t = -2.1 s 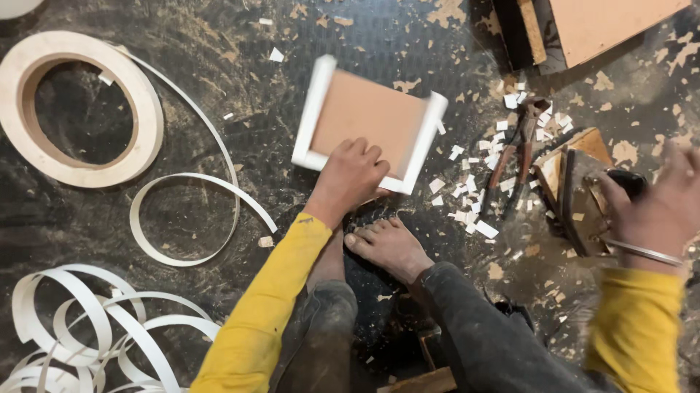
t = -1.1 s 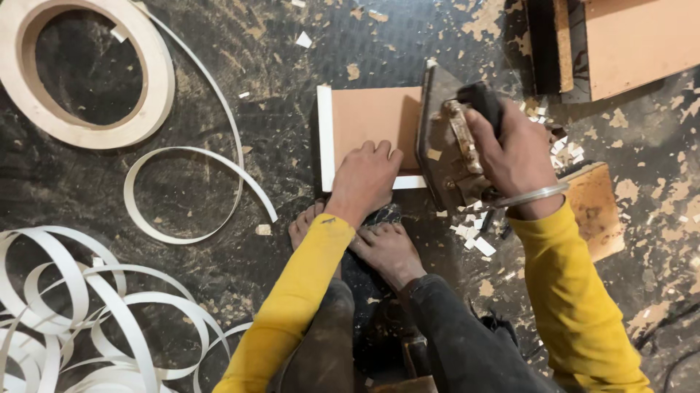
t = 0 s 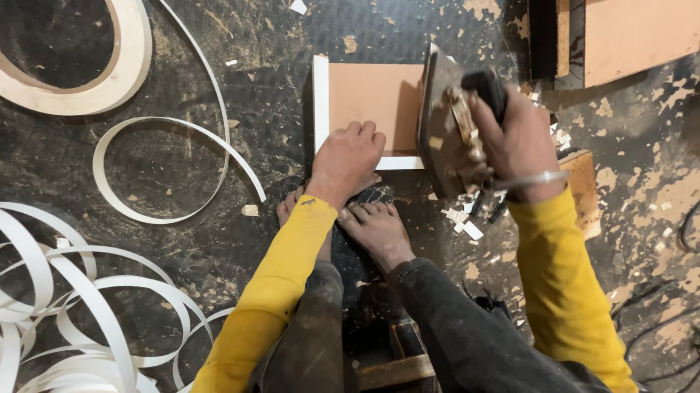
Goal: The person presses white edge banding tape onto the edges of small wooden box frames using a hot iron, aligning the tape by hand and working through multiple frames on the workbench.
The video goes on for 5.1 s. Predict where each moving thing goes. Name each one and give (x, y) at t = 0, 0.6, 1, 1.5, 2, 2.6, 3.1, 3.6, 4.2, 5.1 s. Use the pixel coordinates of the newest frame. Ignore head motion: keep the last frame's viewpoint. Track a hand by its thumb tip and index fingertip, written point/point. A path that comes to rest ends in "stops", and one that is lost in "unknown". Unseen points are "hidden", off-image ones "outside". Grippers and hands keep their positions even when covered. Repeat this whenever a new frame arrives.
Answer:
wooden box frame with white-banded edges: (372, 114) (380, 112) (377, 112) (366, 68) (358, 98) (347, 96) (351, 98) (353, 98) (350, 100) (368, 114)
old iron with black handle: (459, 122) (466, 178) (455, 122) (541, 272) (592, 221) stops
left hand: (374, 174)/(371, 146) (373, 176)/(370, 147) (368, 170)/(365, 148) (323, 94)/(321, 94) (306, 111)/(325, 102) (378, 107)/(361, 91) (361, 102)/(315, 59) (325, 91)/(298, 69) (315, 85)/(298, 82) (290, 82)/(305, 92)
right hand: (473, 104)/(483, 107) (431, 189)/(433, 170) (358, 230)/(346, 213) (357, 231)/(344, 215) (368, 207)/(354, 184) (379, 166)/(382, 149) (375, 170)/(373, 152) (394, 175)/(401, 146) (402, 162)/(407, 165) (437, 170)/(432, 162)

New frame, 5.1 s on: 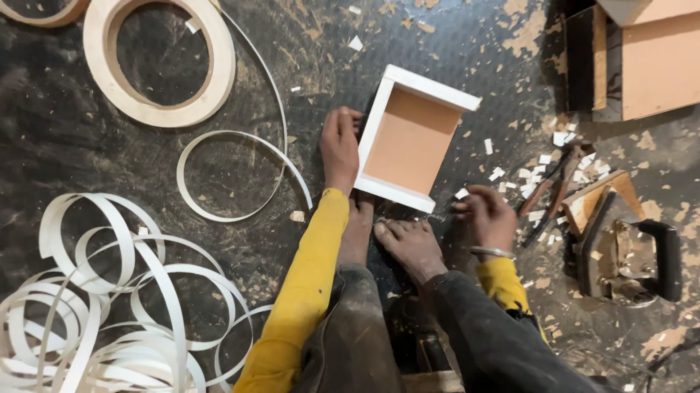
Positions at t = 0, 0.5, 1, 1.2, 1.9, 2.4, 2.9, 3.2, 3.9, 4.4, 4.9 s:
wooden box frame with white-banded edges: (413, 139) (413, 138) (425, 127) (421, 138) hidden hidden hidden hidden hidden hidden hidden
wooden box frame with bare edges: (651, 11) (651, 11) (651, 11) (651, 11) outside outside (422, 129) (423, 142) (420, 128) stops
white edge banding strip trailing from its roll: (235, 175) (235, 175) (235, 175) (235, 175) (235, 175) (235, 175) (235, 175) (235, 175) (254, 190) (203, 188) (210, 171)
left hand: (342, 109)/(354, 117) (290, 197)/(307, 192) (366, 221)/(372, 206) (366, 246)/(371, 227) (316, 257)/(325, 249) (373, 211)/(372, 202) (301, 241)/(309, 224) (283, 227)/(304, 200) (376, 190)/(370, 188) (371, 189)/(367, 177) (372, 180)/(366, 167)
right hand: (473, 194)/(468, 186) (415, 214)/(418, 191) (447, 192)/(445, 177) (431, 206)/(429, 189) outside (521, 25)/(547, 0) (478, 124)/(462, 92) (449, 191)/(439, 160) (381, 212)/(371, 189) (377, 204)/(374, 177) (371, 210)/(364, 186)

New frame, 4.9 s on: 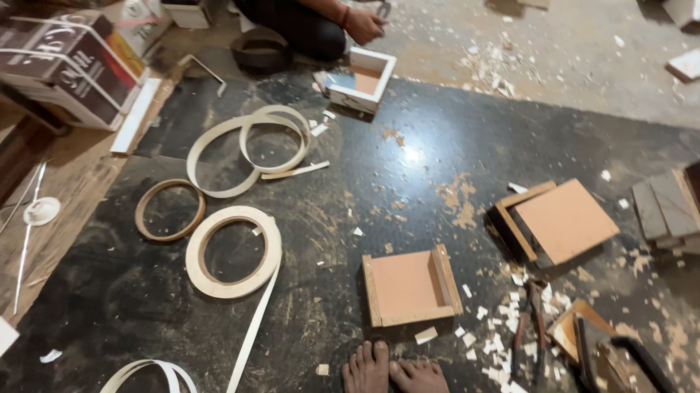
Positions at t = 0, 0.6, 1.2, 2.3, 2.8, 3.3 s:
white edge banding strip trailing from its roll: (250, 341) (254, 345) (220, 379) (299, 316) (326, 317) (355, 324)
left hand: (383, 345)/(376, 334) (385, 348)/(382, 330) (387, 368)/(389, 350) (322, 255)/(317, 257) (349, 260)/(344, 262) (440, 335)/(433, 311)
right hand: (387, 374)/(377, 351) (412, 355)/(406, 325) (432, 386)/(426, 351) (505, 283)/(499, 264) (456, 292)/(464, 261) (441, 346)/(454, 313)

